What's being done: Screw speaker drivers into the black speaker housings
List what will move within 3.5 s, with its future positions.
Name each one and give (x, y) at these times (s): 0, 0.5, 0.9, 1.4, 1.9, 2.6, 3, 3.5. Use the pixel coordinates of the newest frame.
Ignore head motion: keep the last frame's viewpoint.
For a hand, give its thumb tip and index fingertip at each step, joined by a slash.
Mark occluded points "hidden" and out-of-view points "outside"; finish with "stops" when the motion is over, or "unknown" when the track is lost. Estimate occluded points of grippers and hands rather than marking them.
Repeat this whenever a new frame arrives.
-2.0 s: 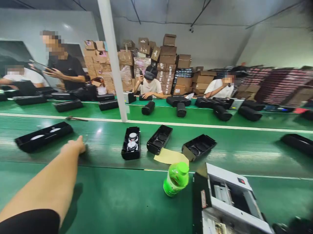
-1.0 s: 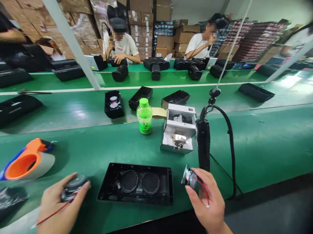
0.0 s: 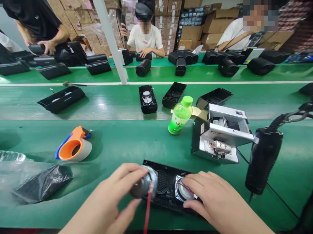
round speaker driver with red wire: (185, 189) (182, 189) (182, 190) (182, 190) (182, 189) (183, 189) (183, 188) (200, 185)
round speaker driver with red wire: (145, 183) (163, 183) (160, 182) (160, 182) (161, 182) (161, 182) (162, 182) (165, 183)
black speaker housing: (169, 187) (169, 187) (169, 187) (169, 187) (169, 187) (169, 187) (169, 187) (180, 189)
left hand: (129, 194)/(145, 174) (152, 189)/(163, 183) (154, 191)/(160, 181) (154, 194)/(160, 180) (156, 193)/(163, 178) (158, 196)/(163, 177) (159, 197)/(164, 175) (150, 203)/(163, 166)
right hand: (188, 203)/(185, 189) (191, 199)/(185, 189) (191, 201)/(184, 191) (190, 199)/(185, 191) (191, 200)/(184, 191) (191, 197)/(183, 188) (190, 196)/(183, 188) (256, 165)/(287, 151)

